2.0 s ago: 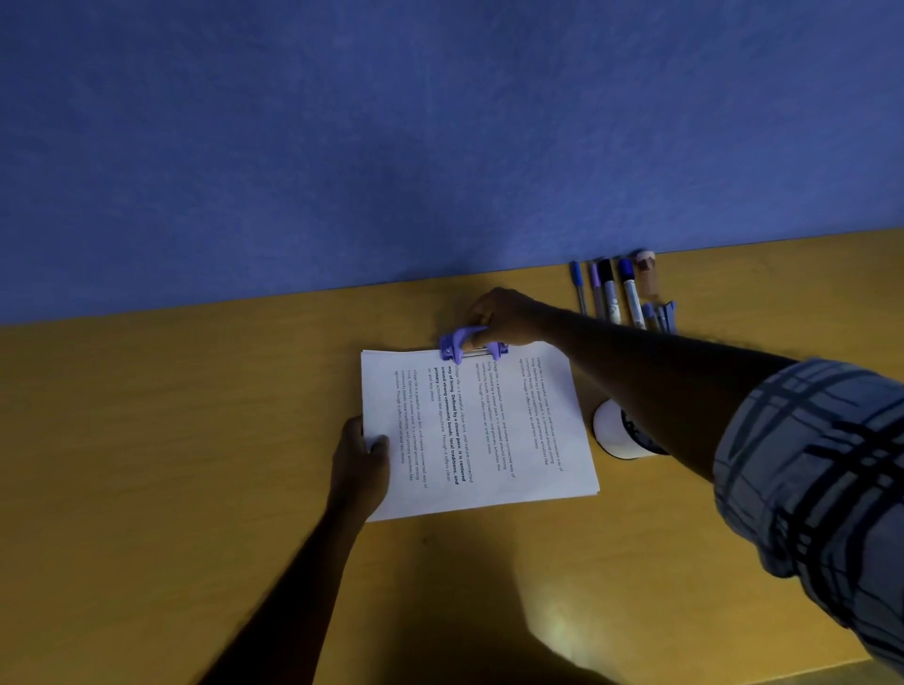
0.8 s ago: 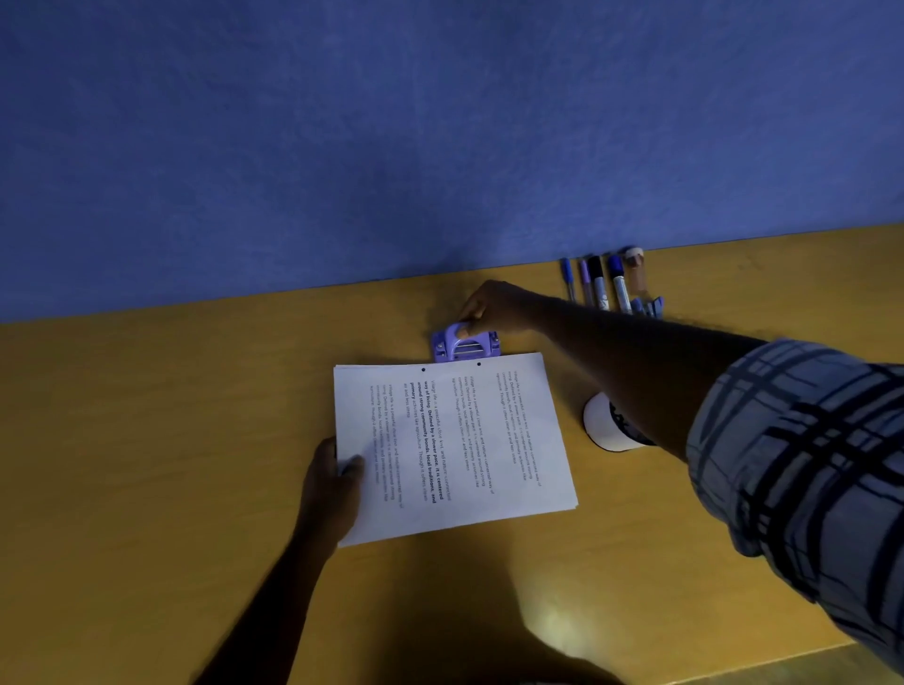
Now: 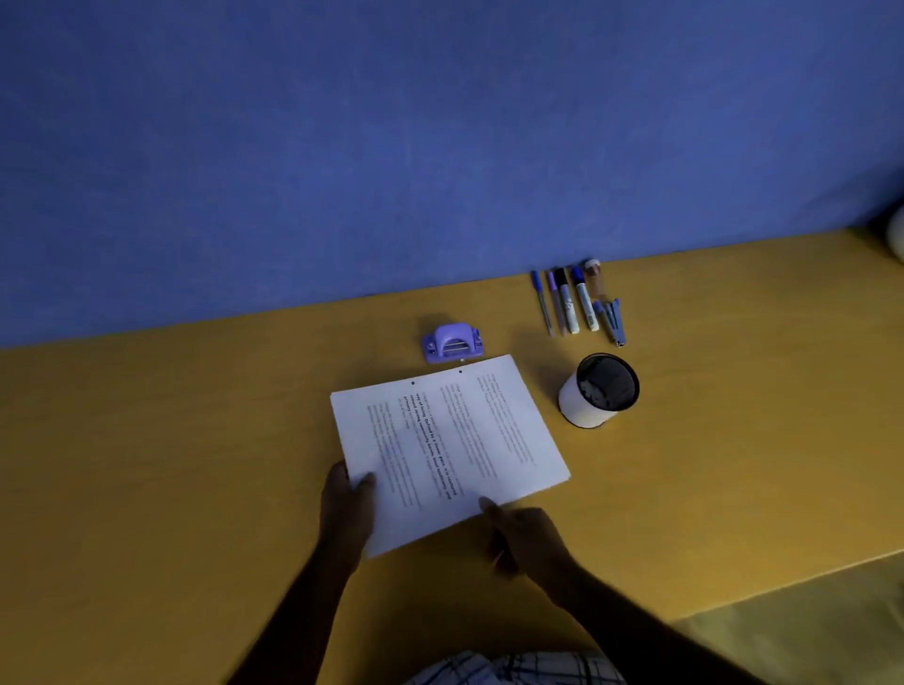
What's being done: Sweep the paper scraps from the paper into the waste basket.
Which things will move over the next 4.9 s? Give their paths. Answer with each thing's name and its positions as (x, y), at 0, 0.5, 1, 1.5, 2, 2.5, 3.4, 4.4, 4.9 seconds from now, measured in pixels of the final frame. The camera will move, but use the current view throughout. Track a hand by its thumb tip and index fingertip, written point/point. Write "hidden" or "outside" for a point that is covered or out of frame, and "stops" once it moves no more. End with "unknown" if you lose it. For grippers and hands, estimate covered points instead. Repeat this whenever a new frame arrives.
stack of printed white paper: (446, 448) (463, 481) (468, 465) (467, 401) (484, 450) (437, 426) (472, 433) (481, 440) (465, 406)
left hand: (369, 476)/(366, 461) (394, 531)/(401, 508) (381, 483)/(378, 460) (417, 453)/(410, 425) (434, 467)/(416, 433) (404, 467)/(380, 415) (378, 481)/(376, 468) (357, 456)/(301, 434) (436, 462)/(439, 442)
right hand: (479, 502)/(491, 551) (500, 525)/(499, 509) (532, 487)/(528, 464) (541, 432)/(544, 394) (535, 447)/(539, 406) (525, 503)/(543, 460) (534, 447)/(534, 417) (543, 429)/(539, 429) (518, 452)/(516, 423)

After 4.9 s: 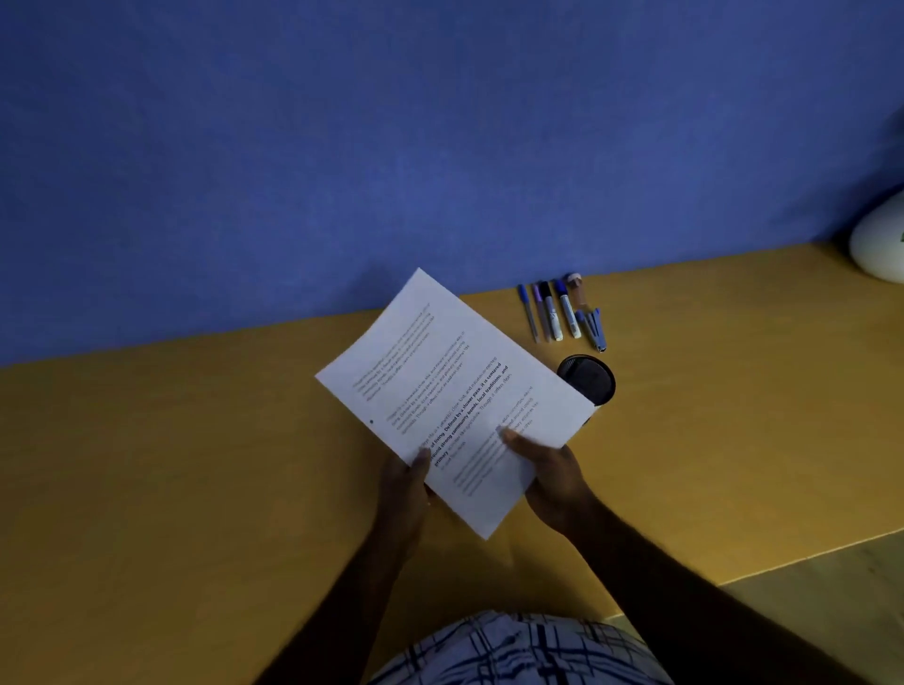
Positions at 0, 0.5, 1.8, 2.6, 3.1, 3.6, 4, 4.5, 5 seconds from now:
stack of printed white paper: (453, 400) (421, 430) (313, 477) (316, 475) (315, 476) (307, 474) stops
left hand: (428, 451)/(430, 434) (372, 463)/(382, 439) (236, 500)/(232, 490) (243, 498)/(235, 495) (252, 483)/(233, 479) (376, 479)/(348, 442) (418, 444)/(399, 408) (433, 426)/(415, 394) (427, 434)/(409, 401)
right hand: (501, 439)/(500, 415) (489, 411)/(483, 418) (367, 462)/(372, 457) (386, 472)/(382, 470) (382, 461)/(388, 461) (434, 440)/(450, 393) (444, 414)/(457, 373) (437, 416)/(449, 380) (444, 436)/(448, 401)

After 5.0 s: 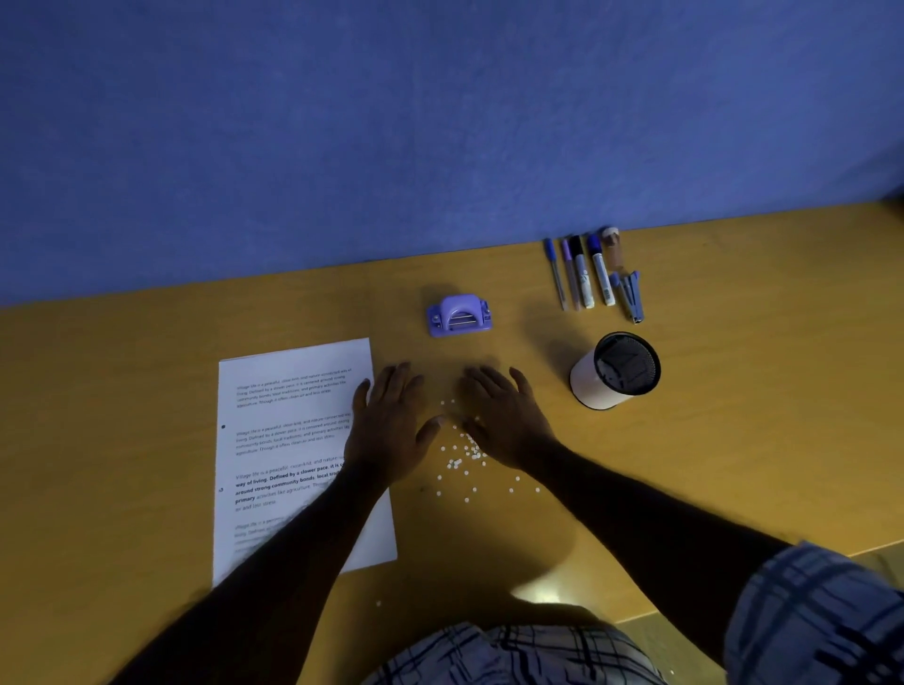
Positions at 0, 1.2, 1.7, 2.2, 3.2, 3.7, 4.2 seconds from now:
left hand: (438, 417)/(417, 377) (398, 483)/(380, 444) (401, 494)/(384, 455) (407, 518)/(388, 464) (471, 462)/(452, 379) (480, 510)/(478, 413) (463, 500)/(441, 401)
right hand: (457, 418)/(461, 376) (398, 667)/(372, 595) (434, 592)/(436, 520) (481, 541)/(530, 478) (509, 475)/(539, 418) (506, 478)/(537, 415) (484, 440)/(493, 382)

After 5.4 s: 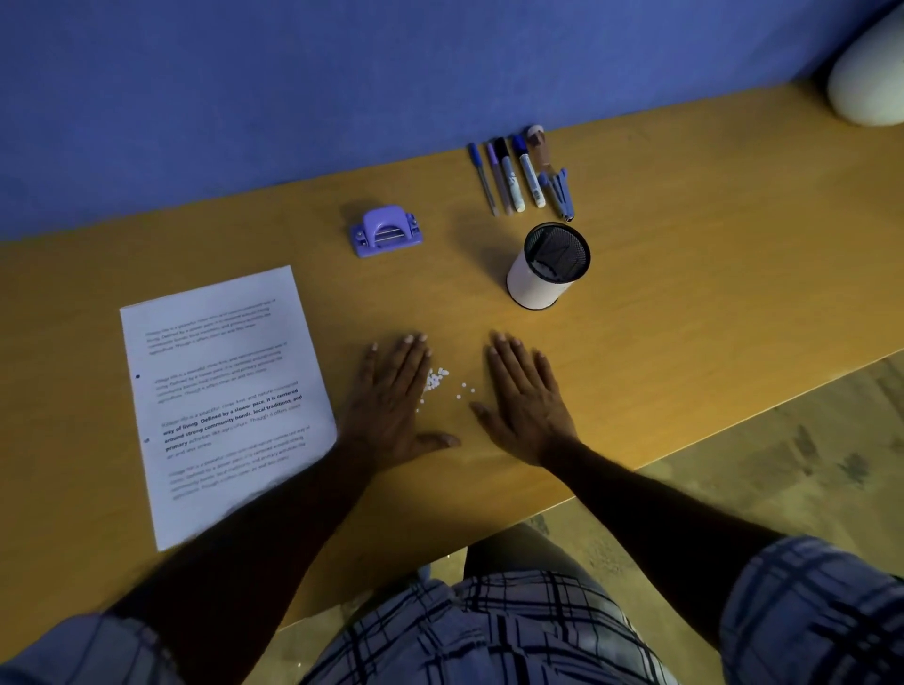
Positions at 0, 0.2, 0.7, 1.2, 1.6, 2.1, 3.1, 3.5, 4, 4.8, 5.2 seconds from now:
small white paper scraps: (438, 380) (454, 387) (447, 392) (431, 405) (435, 401) (435, 401) (435, 401) (434, 396) (436, 396) hidden hidden
left hand: (460, 436)/(424, 347) (482, 441)/(444, 354) (423, 438)/(384, 355) (433, 470)/(385, 385) (449, 458)/(405, 384) (445, 452)/(408, 367) (440, 452)/(411, 368) (445, 457)/(420, 376) (444, 454)/(409, 375) (440, 459)/(406, 374) (435, 454)/(401, 371)
right hand: (477, 400)/(495, 345) (470, 405)/(493, 347) (436, 422)/(477, 349) (417, 447)/(436, 371) (443, 442)/(468, 369) (436, 438)/(463, 365) (451, 415)/(460, 375) (431, 402)/(437, 366) (446, 440)/(479, 370) (433, 423)/(410, 386) (456, 433)/(433, 406)

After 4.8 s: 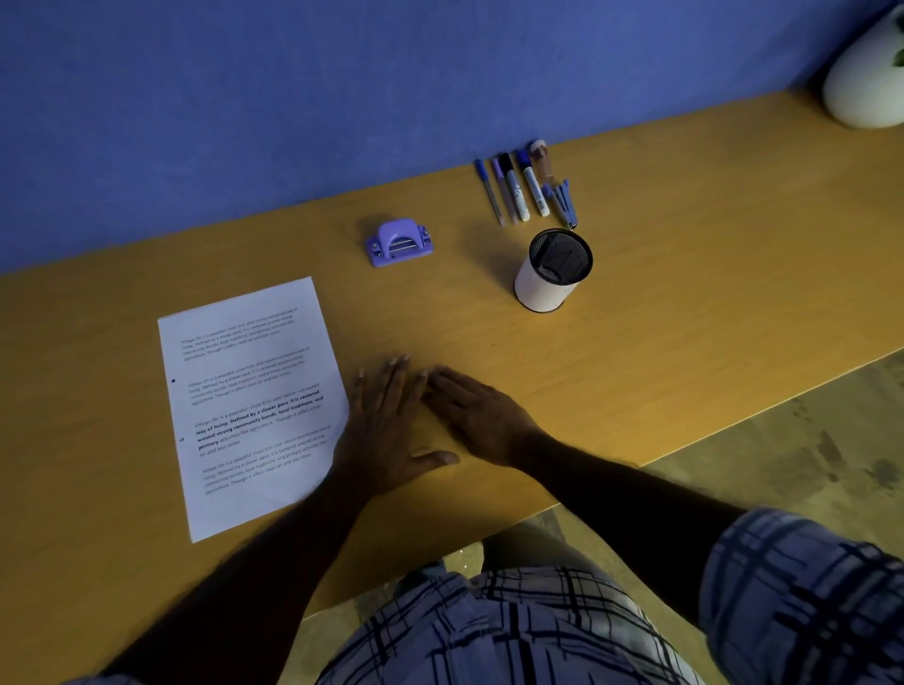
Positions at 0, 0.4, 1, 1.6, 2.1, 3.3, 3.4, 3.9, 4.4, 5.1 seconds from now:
left hand: (454, 454)/(420, 375) (449, 449)/(415, 372) (444, 441)/(410, 374) (458, 423)/(424, 360) (487, 374)/(455, 324) (473, 392)/(450, 337) (468, 408)/(448, 347) (457, 388)/(447, 362) (455, 422)/(430, 360) (446, 416)/(464, 385)
right hand: (447, 421)/(425, 386) (469, 431)/(446, 406) (451, 391)/(439, 383) (476, 357)/(471, 341) (568, 252)/(563, 239) (593, 237)/(583, 214) (591, 239)/(582, 224) (513, 364)/(504, 351) (469, 415)/(478, 352) (468, 414)/(478, 352)

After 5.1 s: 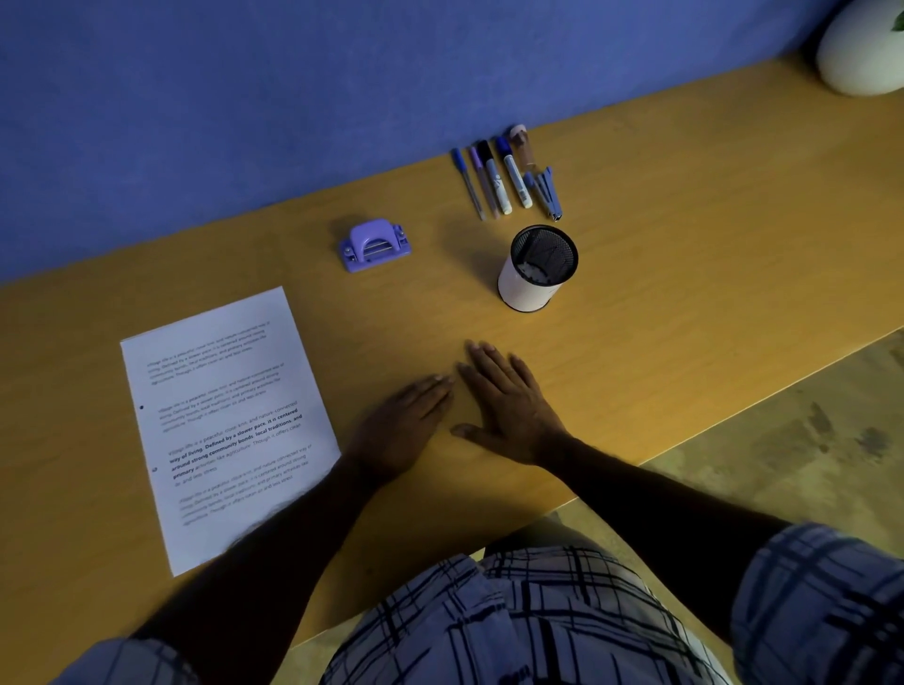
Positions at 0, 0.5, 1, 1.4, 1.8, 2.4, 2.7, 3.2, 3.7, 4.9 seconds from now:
small white paper scraps: (437, 404) (438, 411) (424, 395) (396, 377) (395, 380) (392, 386) (390, 386) (391, 383) (438, 359) (556, 234)
left hand: (431, 427)/(449, 393) (423, 413)/(433, 405) (414, 388)/(423, 374) (395, 377)/(392, 363) (394, 381)/(392, 368) (389, 389)/(387, 373) (389, 390)/(386, 374) (390, 389)/(387, 371) (431, 366)/(432, 348) (544, 245)/(548, 225)
right hand: (454, 425)/(462, 358) (456, 427)/(462, 359) (456, 415)/(457, 373) (429, 421)/(413, 385) (453, 400)/(440, 385) (439, 398)/(427, 378) (433, 422)/(419, 405) (434, 410)/(433, 407) (466, 357)/(464, 347) (560, 238)/(565, 231)

